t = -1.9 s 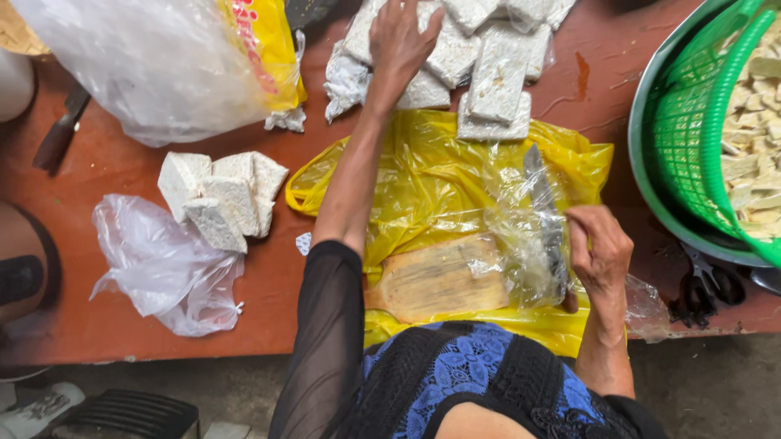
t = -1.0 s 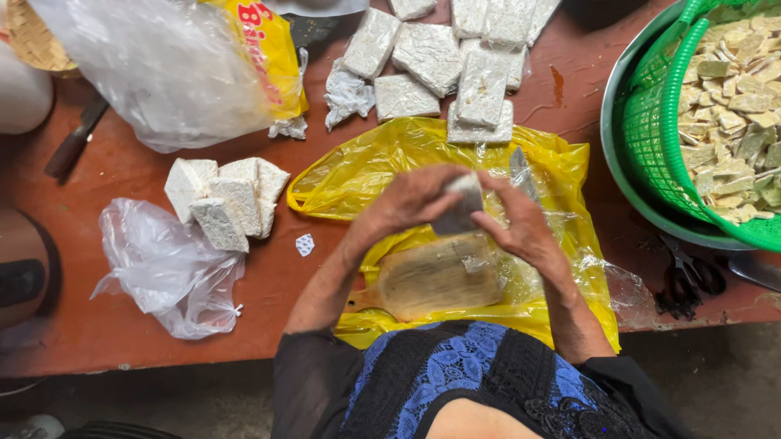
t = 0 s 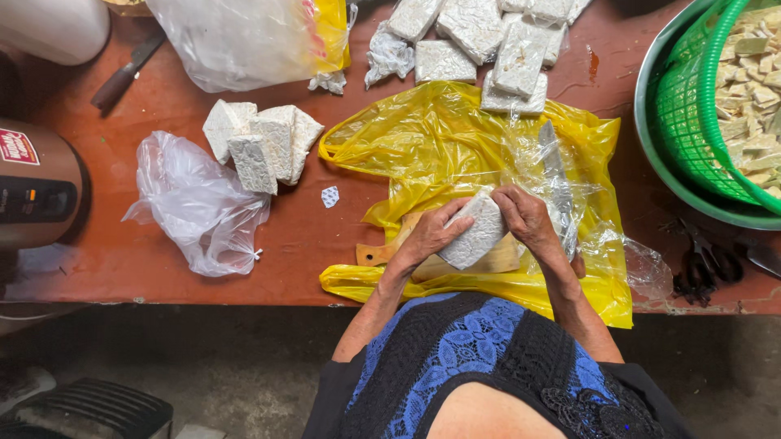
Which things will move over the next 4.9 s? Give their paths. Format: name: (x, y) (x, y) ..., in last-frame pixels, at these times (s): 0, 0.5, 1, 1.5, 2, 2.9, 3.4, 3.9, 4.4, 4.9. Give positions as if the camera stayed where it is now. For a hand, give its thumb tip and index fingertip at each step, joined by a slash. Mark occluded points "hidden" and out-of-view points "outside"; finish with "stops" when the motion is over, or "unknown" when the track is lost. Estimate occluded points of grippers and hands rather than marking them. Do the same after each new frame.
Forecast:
white tempeh block: (472, 229) (465, 221) (478, 237) (473, 227) (477, 240) (446, 228) (367, 201) (243, 173) stops
white tempeh block: (415, 15) hidden hidden hidden hidden hidden hidden hidden (443, 13) outside
clear plastic wrapper: hidden hidden hidden hidden hidden (507, 224) (494, 194) (564, 191) (561, 199) (561, 199)
left hand: (471, 221)/(476, 202) (460, 215)/(467, 193) (473, 223)/(482, 204) (469, 221)/(472, 199) (474, 227)/(482, 210) (448, 222)/(440, 206) (345, 212)/(342, 195) (338, 84)/(329, 64) (435, 26)/(416, 16) outside
right hand: (499, 197)/(494, 195) (504, 193)/(489, 186) (495, 197)/(492, 204) (515, 212)/(506, 218) (500, 232)/(491, 224) (460, 213)/(463, 212) (520, 181)/(521, 182) (615, 167)/(607, 162) (618, 153)/(620, 137) (570, 159)/(575, 130)

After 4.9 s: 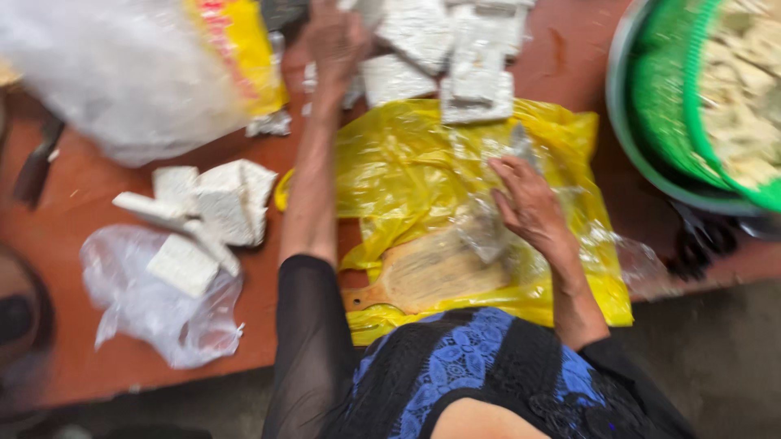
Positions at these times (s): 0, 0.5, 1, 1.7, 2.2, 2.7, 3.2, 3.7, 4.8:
white tempeh block: (364, 11) (433, 226) (424, 220) (441, 251) (436, 250) (431, 249) (403, 237) (219, 246) (168, 249)
white tempeh block: (415, 32) (415, 32) hidden hidden hidden hidden hidden hidden (391, 33)
clear plastic wrapper: hidden hidden hidden hidden hidden hidden (413, 258) (446, 207) (484, 161)
left hand: (361, 15)/outside (434, 246)/(438, 206) (412, 268)/(404, 236) (413, 299)/(418, 263) (414, 288)/(413, 255) (405, 273)/(409, 255) (376, 270)/(358, 243) (184, 314)/(142, 306) (380, 40)/(359, 30)
right hand: (498, 194)/(495, 165) (453, 259)/(447, 214) (438, 258)/(442, 219) (434, 269)/(420, 257) (442, 245)/(437, 249) (420, 244)/(419, 251) (400, 243)/(405, 239) (493, 196)/(483, 181) (511, 134)/(507, 129)

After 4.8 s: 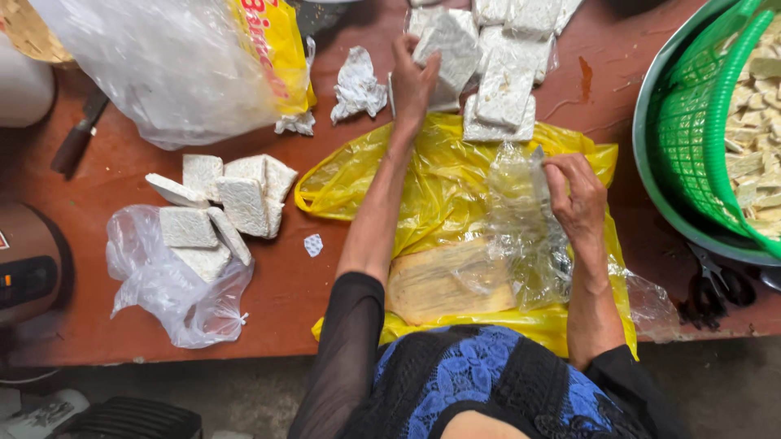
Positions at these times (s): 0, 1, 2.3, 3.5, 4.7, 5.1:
white tempeh block: (447, 51) (385, 189) (417, 275) (483, 273) (375, 282) (202, 250)
clear plastic wrapper: (522, 189) (517, 226) (517, 226) (517, 226) hidden hidden
clear plastic wrapper: hidden hidden hidden (480, 277) (490, 224) (543, 219)
left hand: (434, 56)/(414, 44) (394, 238)/(376, 210) (407, 280)/(400, 255) (461, 258)/(466, 249) (347, 312)/(342, 288) (231, 273)/(200, 260)
right hand: (553, 166)/(549, 161) (419, 239)/(416, 238) (448, 266)/(446, 260) (476, 245)/(477, 244) (508, 206)/(510, 209) (600, 229)/(587, 213)

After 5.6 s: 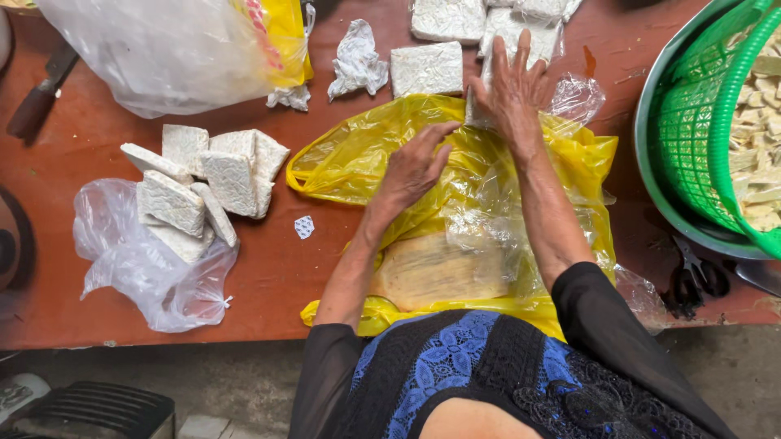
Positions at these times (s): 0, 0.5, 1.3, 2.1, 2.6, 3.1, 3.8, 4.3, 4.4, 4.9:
white tempeh block with brown spot: (503, 71) (441, 138) (403, 189) (427, 249) (430, 256) (421, 226) (401, 240) (393, 230) (398, 223) (384, 227)
clear plastic wrapper: hidden hidden hidden hidden hidden hidden hidden (416, 221) (425, 213) (423, 192)
left hand: (444, 150)/(451, 127) (432, 122)/(440, 109) (369, 192)/(385, 172) (420, 232)/(421, 215) (424, 237)/(427, 227) (400, 217)/(404, 209) (376, 214)/(399, 214) (369, 241)/(358, 216) (364, 238)/(356, 214) (356, 236)/(350, 222)
right hand: (475, 85)/(499, 39) (448, 167)/(457, 116) (449, 207)/(445, 210) (454, 229)/(444, 218) (438, 218)/(441, 225) (451, 219)/(449, 224) (407, 229)/(409, 219) (407, 212)/(417, 212) (414, 204)/(424, 204) (439, 178)/(442, 184)

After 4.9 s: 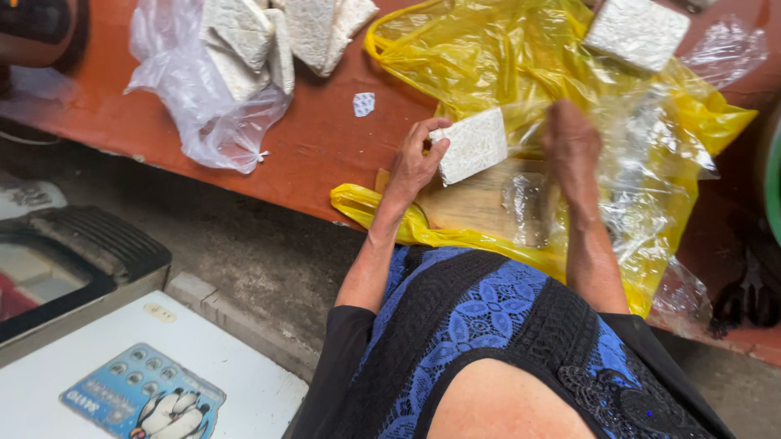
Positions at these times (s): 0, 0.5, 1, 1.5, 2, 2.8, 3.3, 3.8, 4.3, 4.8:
white tempeh block with brown spot: (470, 145) outside outside stops
white tempeh block: (636, 30) (636, 30) (643, 35) (679, 36) (578, 148) (555, 123) (533, 174) (535, 154) (549, 168) (537, 164)
clear plastic wrapper: (531, 122) (586, 140) (639, 90) (600, 91) hidden hidden hidden hidden hidden hidden
left hand: (445, 140)/(443, 122) outside (596, 142)/(621, 114) (597, 148)/(616, 125) (559, 109)/(585, 122) (537, 126)/(539, 92) (536, 165)/(540, 141) (533, 146)/(533, 123) (535, 163)/(546, 139) (527, 155)/(532, 127)
right hand: (558, 113)/(556, 121) (630, 135)/(619, 122) (673, 50)/(676, 9) (673, 65)/(714, 2) (583, 167)/(582, 161) (575, 141)/(582, 114) (566, 128)/(567, 127) (596, 162)/(609, 128) (570, 151)/(569, 145) (560, 146)/(547, 152)

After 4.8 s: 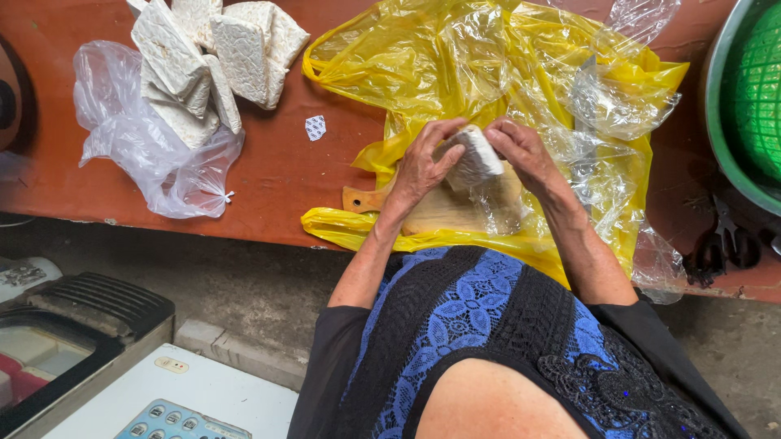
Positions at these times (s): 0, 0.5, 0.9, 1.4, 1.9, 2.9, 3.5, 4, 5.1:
white tempeh block: (473, 156) (426, 155) (409, 156) (389, 197) (348, 144) (155, 15) stops
white tempeh block: outside outside outside outside outside outside outside (471, 89) (469, 152)
clear plastic wrapper: hidden hidden (448, 144) (486, 104) (386, 43) hidden hidden hidden hidden
left hand: (462, 151)/(458, 123) (421, 158)/(405, 127) (384, 160)/(376, 139) (366, 191)/(366, 149) (326, 133)/(335, 92) outside outside (413, 87)/(410, 65) (461, 146)/(460, 114)
right hand: (489, 134)/(481, 142) (435, 132)/(439, 128) (461, 123)/(461, 124) (597, 49)/(588, 53) (546, 128)/(557, 100) (619, 96)/(615, 76) (548, 74)/(553, 60) (500, 86)/(510, 36) (559, 94)/(557, 73)

